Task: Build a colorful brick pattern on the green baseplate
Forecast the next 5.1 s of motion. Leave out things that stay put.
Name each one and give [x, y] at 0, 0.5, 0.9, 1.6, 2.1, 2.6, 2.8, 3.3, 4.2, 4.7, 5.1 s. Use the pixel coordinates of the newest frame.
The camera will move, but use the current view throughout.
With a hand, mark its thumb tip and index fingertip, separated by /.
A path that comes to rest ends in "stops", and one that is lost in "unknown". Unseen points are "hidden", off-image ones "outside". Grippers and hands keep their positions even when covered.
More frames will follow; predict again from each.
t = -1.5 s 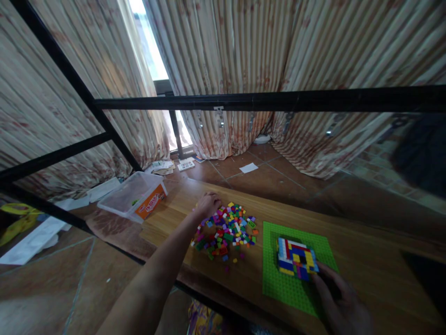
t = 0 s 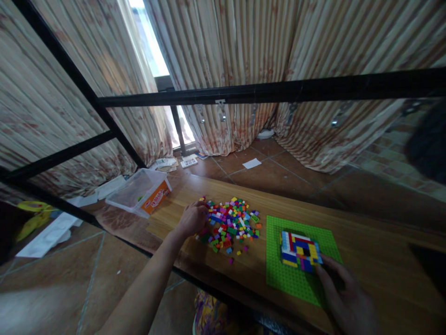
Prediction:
long light blue brick: hidden hidden hidden hidden hidden hidden hidden [284, 266] [287, 255] [293, 255] hidden
left hand: [205, 215]/[210, 216] [199, 214]/[203, 209] [208, 211]/[202, 205] [201, 218]/[206, 209] [204, 214]/[205, 207] [206, 222]/[209, 209] [206, 219]/[207, 207] [290, 273]/[288, 264] [283, 258]/[295, 255] [294, 258]/[305, 259] [309, 257]/[315, 260]
right hand: [319, 270]/[319, 259] [319, 270]/[319, 259] [320, 269]/[320, 259] [319, 267]/[319, 258] [320, 269]/[319, 258] [319, 269]/[319, 258] [319, 268]/[318, 258] [325, 267]/[318, 255] stops

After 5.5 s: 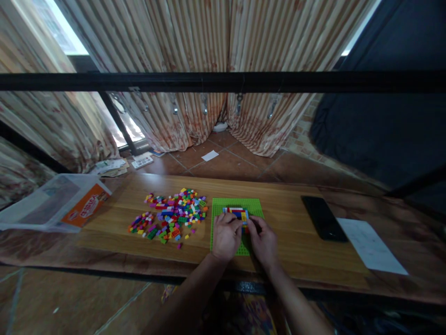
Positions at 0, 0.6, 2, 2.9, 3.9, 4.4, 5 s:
small lavender brick: hidden hidden hidden hidden [219, 227] [245, 229] hidden
left hand: [241, 224]/[244, 227] [238, 233]/[242, 221] [155, 220]/[161, 216] [154, 222]/[161, 219] [220, 227]/[226, 226] [244, 231]/[249, 225] [244, 229]/[248, 218]

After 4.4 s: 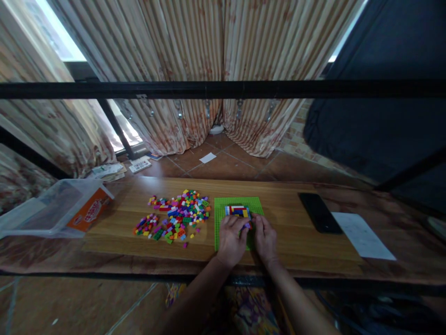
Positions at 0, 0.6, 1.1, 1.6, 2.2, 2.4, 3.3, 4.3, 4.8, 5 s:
left hand: [247, 227]/[251, 221] [246, 226]/[249, 215] [246, 228]/[248, 215] [234, 230]/[236, 217] [177, 237]/[176, 226] [161, 235]/[159, 225] [188, 239]/[191, 233] [184, 240]/[187, 235] [188, 230]/[193, 229] [231, 231]/[236, 233]
right hand: [259, 218]/[250, 216] [253, 220]/[250, 216] [250, 220]/[250, 217] [251, 217]/[249, 215] [258, 219]/[252, 218] stops

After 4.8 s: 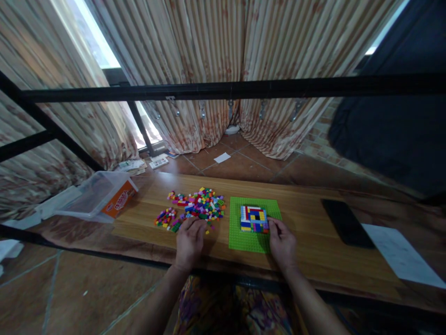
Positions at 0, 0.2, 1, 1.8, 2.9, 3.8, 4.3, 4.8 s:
left hand: [205, 225]/[209, 225] [247, 231]/[252, 234] [267, 228]/[268, 229] [258, 234]/[262, 228] [190, 253]/[194, 243] [182, 239]/[183, 230] stops
right hand: [272, 223]/[267, 221] [272, 222]/[266, 220] [274, 223]/[268, 220] [268, 225]/[266, 221] [269, 224]/[267, 222] [195, 232]/[192, 229] [190, 232]/[188, 234] [190, 230]/[187, 231]

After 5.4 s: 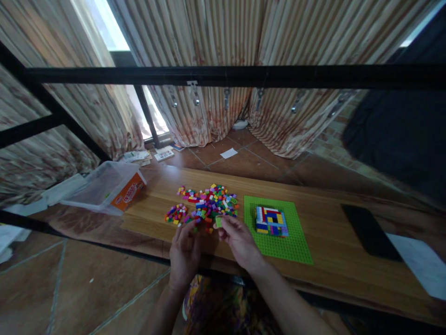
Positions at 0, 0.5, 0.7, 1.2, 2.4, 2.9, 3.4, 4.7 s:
lime green brick: [219, 222] [257, 239] [270, 242] hidden hidden [278, 226] stops
small green brick: hidden [247, 243] [256, 247] hidden [272, 227] stops
left hand: [198, 234]/[198, 223] [254, 244]/[256, 234] [265, 245]/[266, 236] [277, 236]/[278, 227] [270, 234]/[270, 221] [266, 233]/[268, 221] [248, 239]/[252, 226] [210, 222]/[212, 221]
right hand: [220, 219]/[216, 220] [261, 234]/[257, 234] [273, 237]/[269, 239] [308, 236]/[302, 237] [282, 222]/[285, 221] [279, 222]/[281, 222] [296, 218]/[289, 221] [298, 227]/[291, 226]

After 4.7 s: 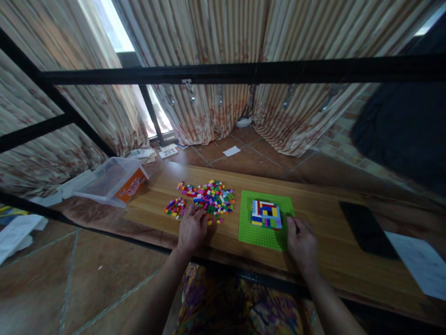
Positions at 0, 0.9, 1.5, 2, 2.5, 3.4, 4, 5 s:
small orange brick: hidden hidden hidden [234, 214] [266, 219] hidden hidden [266, 220]
left hand: [206, 215]/[208, 214] [209, 221]/[215, 216] [210, 212]/[214, 206] [231, 218]/[235, 212] [264, 221]/[269, 219] [265, 232]/[269, 220] [263, 228]/[269, 221] [213, 232]/[214, 221]

